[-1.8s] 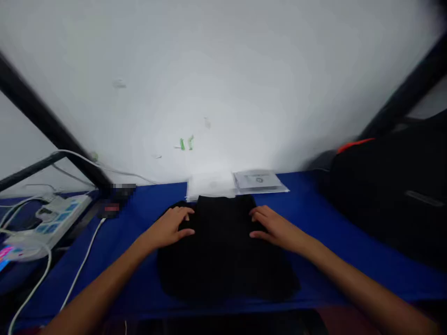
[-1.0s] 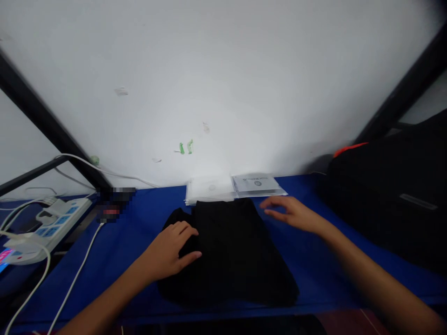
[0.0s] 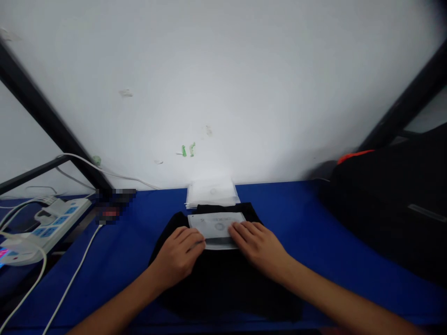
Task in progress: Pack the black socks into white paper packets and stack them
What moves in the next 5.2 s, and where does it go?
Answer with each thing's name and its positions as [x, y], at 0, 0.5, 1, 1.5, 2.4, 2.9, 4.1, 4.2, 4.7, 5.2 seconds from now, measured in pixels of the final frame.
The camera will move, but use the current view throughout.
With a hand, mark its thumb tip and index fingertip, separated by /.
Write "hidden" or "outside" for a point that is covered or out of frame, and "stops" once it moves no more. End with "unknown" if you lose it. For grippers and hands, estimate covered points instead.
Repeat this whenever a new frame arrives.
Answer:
white paper packet: [217, 230] [204, 231] [210, 234] [215, 231] [232, 229] [225, 225] [211, 193] stops
black sock: hidden hidden hidden hidden hidden [222, 248] [202, 226] [200, 228] [173, 231] [173, 229]
left hand: [199, 245]/[207, 248] [225, 256]/[230, 255] [202, 242]/[205, 246] [178, 232]/[183, 236] [212, 235]/[214, 237] [206, 250]/[224, 229] [207, 261]/[209, 208] [204, 270]/[208, 221] [171, 238]/[178, 214] [172, 228]/[172, 230]
right hand: [240, 239]/[229, 232] [235, 254]/[232, 256] [243, 254]/[236, 258] [253, 245]/[244, 248] [239, 262]/[219, 253] [237, 253]/[227, 249] [266, 238]/[249, 235] [268, 238]/[250, 237] [273, 238]/[257, 240] [266, 251]/[252, 234]

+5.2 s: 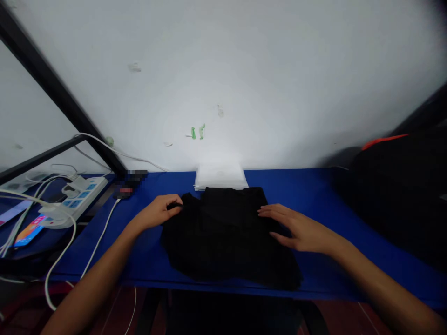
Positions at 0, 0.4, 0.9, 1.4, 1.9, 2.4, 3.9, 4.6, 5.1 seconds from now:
left hand: [181, 207]/[182, 209] [195, 214]/[207, 202] [203, 195]/[200, 195] [201, 218]/[198, 209] [186, 277]/[195, 259] [220, 259]/[223, 218] [224, 231]/[222, 205] [224, 229]/[222, 204] unknown
right hand: [271, 233]/[258, 217] [273, 217]/[260, 213] [257, 192]/[262, 197] [254, 213]/[254, 204] [296, 263]/[290, 262] [236, 265]/[231, 218] unknown

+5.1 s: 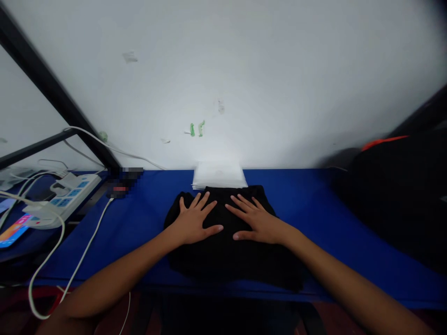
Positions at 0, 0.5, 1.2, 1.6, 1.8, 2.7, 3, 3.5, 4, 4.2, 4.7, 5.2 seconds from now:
black sock: [184, 203] [184, 203] [184, 203] [184, 203] [184, 203] [184, 203] [184, 203] [187, 210] [174, 202] [187, 189] [193, 203] [212, 192]

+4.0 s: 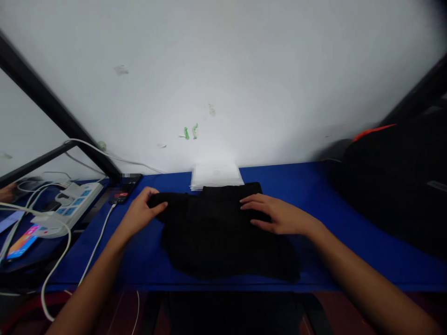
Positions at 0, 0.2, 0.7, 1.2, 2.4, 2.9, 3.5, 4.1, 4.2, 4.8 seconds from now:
white paper packet: [216, 175] [216, 175] [216, 175] [216, 175] [219, 176] [223, 194] [235, 204] [237, 201] [235, 201] [230, 208]
black sock: [171, 205] [182, 191] [189, 205] [204, 193] [232, 208] hidden hidden hidden hidden hidden
left hand: [168, 202]/[160, 199] [182, 191]/[176, 182] [195, 209]/[186, 203] [202, 205]/[202, 198] [204, 181]/[212, 178] [218, 223]/[240, 198] [230, 232]/[243, 217] [223, 218]/[230, 223] [219, 214]/[228, 220] [216, 218]/[224, 223]
right hand: [253, 223]/[241, 211] [250, 229]/[238, 225] [248, 223]/[240, 217] [250, 215]/[243, 209] [255, 222]/[229, 210] [239, 216]/[227, 204] [236, 219]/[230, 211] [232, 222]/[229, 221] [239, 215]/[235, 215] [247, 211]/[234, 197]

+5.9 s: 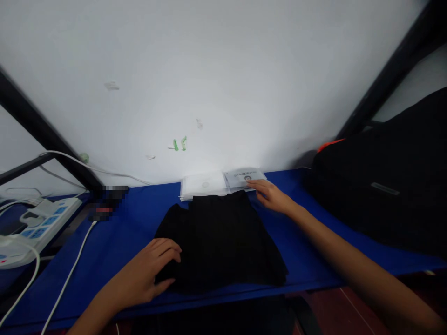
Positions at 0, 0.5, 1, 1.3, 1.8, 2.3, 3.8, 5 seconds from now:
black sock: [172, 221] [172, 221] [172, 221] [172, 221] [172, 221] [172, 221] [191, 203] [215, 223]
left hand: [168, 274]/[179, 266] [167, 253]/[176, 255] [174, 213]/[175, 215] [197, 201]/[198, 195] [195, 235]/[197, 232] [171, 218]/[170, 205] [190, 206]/[190, 200] [207, 238]/[212, 226]
right hand: [256, 196]/[243, 188] [278, 270]/[270, 270] [253, 209]/[248, 207] [245, 197]/[235, 193] [261, 235]/[255, 232] [248, 229]/[243, 227] [250, 236]/[238, 233] [252, 231]/[242, 224]

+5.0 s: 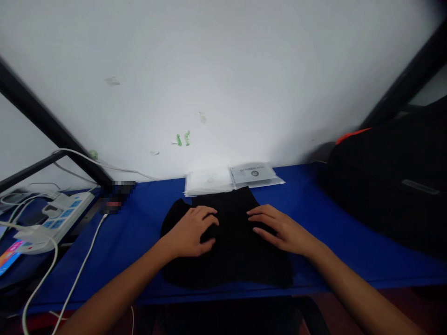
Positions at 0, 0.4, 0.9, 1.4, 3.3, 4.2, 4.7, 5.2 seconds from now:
white paper packet: [210, 181] [210, 181] [210, 179] [209, 182] [227, 209] [223, 201] [238, 184] [252, 170]
black sock: [218, 221] [230, 215] [226, 209] [225, 211] hidden hidden hidden hidden
left hand: [210, 235]/[215, 223] [217, 222]/[223, 217] [199, 190]/[202, 189] [198, 193]/[203, 194] [214, 232]/[232, 220] [199, 215]/[205, 217] [212, 227]/[217, 226] [216, 251]/[215, 245]
right hand: [257, 230]/[247, 223] [249, 235]/[239, 212] [242, 213]/[224, 205] [246, 220]/[221, 206] unknown

